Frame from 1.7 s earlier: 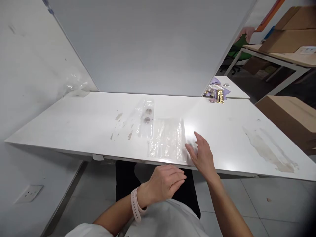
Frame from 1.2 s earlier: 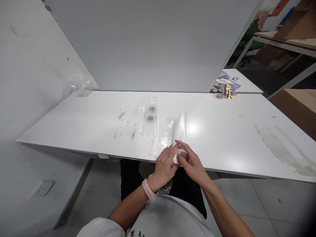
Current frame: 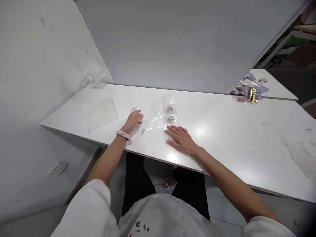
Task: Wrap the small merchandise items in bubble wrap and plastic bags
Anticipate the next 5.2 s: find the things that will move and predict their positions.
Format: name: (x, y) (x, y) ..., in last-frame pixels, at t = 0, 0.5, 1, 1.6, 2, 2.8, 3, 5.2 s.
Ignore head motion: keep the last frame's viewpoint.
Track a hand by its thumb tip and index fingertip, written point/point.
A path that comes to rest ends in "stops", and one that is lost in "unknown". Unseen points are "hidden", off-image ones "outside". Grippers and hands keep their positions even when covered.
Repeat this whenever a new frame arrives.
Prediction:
small clear bag with round badges: (170, 113) (179, 117) (168, 109) (177, 114) (162, 116) (162, 111) (164, 110) (250, 93)
clear plastic sheet: (155, 116) (179, 107) (199, 126) stops
left hand: (143, 115)/(140, 110) (174, 100)/(181, 103) (176, 121)/(177, 114) (171, 121)/(177, 110) (158, 118)/(154, 106) (167, 120)/(170, 104) (160, 112)/(158, 103) (187, 133)/(189, 119)
right hand: (167, 140)/(164, 132) (200, 112)/(189, 110) (242, 109)/(243, 102) (181, 125)/(178, 119) (181, 125)/(178, 120) (180, 125)/(178, 119) (179, 126)/(178, 119) (264, 67)/(253, 70)

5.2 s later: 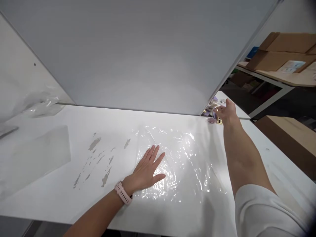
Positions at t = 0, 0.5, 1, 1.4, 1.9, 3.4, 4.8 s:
small clear bag with round badges: (218, 117) (228, 133) stops
clear plastic sheet: (178, 161) (176, 165) (152, 172) (147, 168) (49, 162) (48, 142) (56, 94)
crumpled clear plastic bag: (42, 103) (42, 103) (42, 103) (42, 103) (42, 103) (42, 103) (35, 91)
silver foil packet with green label: (6, 130) (6, 130) (6, 130) (6, 130) (6, 130) (14, 136) (4, 142)
left hand: (165, 175)/(165, 153) (164, 174)/(167, 154) (150, 182)/(150, 165) (139, 174)/(137, 163) (35, 165)/(12, 152) (25, 128)/(32, 122) outside/(17, 139)
right hand: (224, 96)/(216, 97) (202, 166)/(202, 166) (157, 172)/(147, 165) (135, 188)/(133, 170) (112, 169)/(112, 156) (52, 154)/(52, 149) (52, 104)/(57, 103)

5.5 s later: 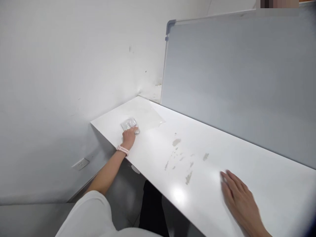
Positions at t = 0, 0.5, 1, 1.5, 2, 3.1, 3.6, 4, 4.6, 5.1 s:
frosted flat plastic bag: (148, 118) (148, 118) (169, 137) (176, 123) (145, 107) (162, 116) stops
silver foil packet with green label: (130, 126) (225, 186) (251, 218) (241, 203) (237, 195) (243, 214) (245, 211) (248, 216) (254, 217) (260, 221)
large clear plastic wrap: hidden hidden hidden hidden hidden (244, 211) (246, 209) (250, 214) (268, 206) (274, 211)
left hand: (132, 134)/(138, 129) (218, 197)/(230, 199) (196, 166)/(188, 150) (173, 130)/(170, 118) (148, 113)/(140, 110) (234, 234)/(228, 202) (238, 231)/(233, 201) (229, 223)/(231, 206) (225, 217)/(234, 211) (262, 232)/(262, 228)
right hand: (223, 187)/(220, 174) outside (232, 225)/(236, 202) (226, 215)/(231, 196) (224, 212)/(230, 192) outside outside/(252, 212) outside/(269, 230) outside outside/(278, 228)

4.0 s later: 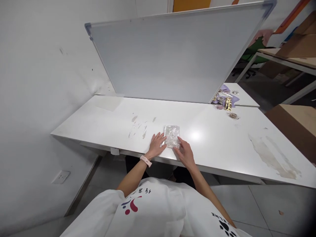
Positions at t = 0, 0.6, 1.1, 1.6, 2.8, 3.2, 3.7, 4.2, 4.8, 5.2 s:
silver foil packet with green label: (172, 136) (175, 136) (176, 135) (175, 137) (176, 140) (181, 138) (181, 139) (181, 138) (182, 139) (168, 132)
large clear plastic wrap: (172, 135) (178, 127) (179, 128) (177, 139) (175, 144) (182, 148) (181, 148) (181, 149) (181, 149) (181, 135)
left hand: (166, 145)/(167, 137) (163, 143)/(168, 139) (176, 139)/(177, 138) (169, 156)/(175, 160) (176, 142)/(179, 138) (177, 144)/(177, 139) (178, 145)/(179, 137) (176, 147)/(179, 138) (180, 145)/(179, 137) (171, 130)/(172, 131)
right hand: (175, 147)/(178, 136) (191, 127)/(195, 121) (186, 136)/(183, 134) (185, 145)/(184, 143) (179, 141)/(176, 136) (186, 143)/(190, 138) (187, 142)/(186, 144) (190, 140)/(189, 144) (189, 139)/(191, 134) (173, 139)/(167, 134)

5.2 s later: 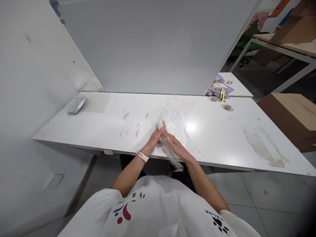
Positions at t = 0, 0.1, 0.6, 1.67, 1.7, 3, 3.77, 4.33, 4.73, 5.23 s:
silver foil packet with green label: (162, 130) (160, 129) (158, 131) (159, 132) (159, 132) (174, 127) (224, 116) (244, 101) (231, 92) (219, 83)
large clear plastic wrap: (175, 133) (171, 133) (171, 133) (163, 130) (161, 130) (161, 130) (131, 114) (127, 113) stops
shiny gold packet: (223, 95) (223, 95) (223, 95) (223, 95) (223, 95) (223, 95) (223, 95) (223, 95) (223, 87) (216, 81)
left hand: (164, 128)/(165, 129) (160, 130)/(161, 129) (152, 131)/(153, 126) (127, 135)/(130, 131) (130, 134)/(133, 129) (168, 139)/(165, 130) (131, 108)/(125, 101) (214, 113)/(211, 99) (219, 98)/(225, 99) (217, 94)/(226, 88)
right hand: (166, 138)/(161, 133) (162, 141)/(156, 136) (190, 140)/(190, 135) (177, 138)/(176, 133) (177, 138)/(176, 132) (176, 128)/(175, 124) (222, 120)/(225, 118) (241, 104)/(249, 100) unknown

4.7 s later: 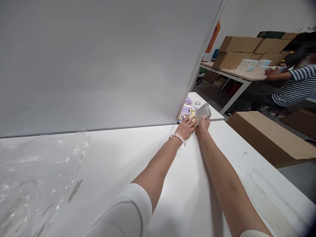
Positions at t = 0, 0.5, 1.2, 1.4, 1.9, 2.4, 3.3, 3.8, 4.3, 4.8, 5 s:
silver foil packet with green label: (204, 120) (187, 108) (188, 121) stops
large clear plastic wrap: (37, 178) (37, 178) (37, 178) (37, 178) (68, 210) outside outside outside stops
shiny gold packet: (193, 115) (184, 107) (181, 125) (181, 125) (181, 125) hidden hidden hidden hidden hidden hidden
left hand: (192, 129)/(199, 130) (189, 123)/(196, 114) (172, 208)/(168, 181) outside/(128, 213) outside outside outside outside outside outside outside

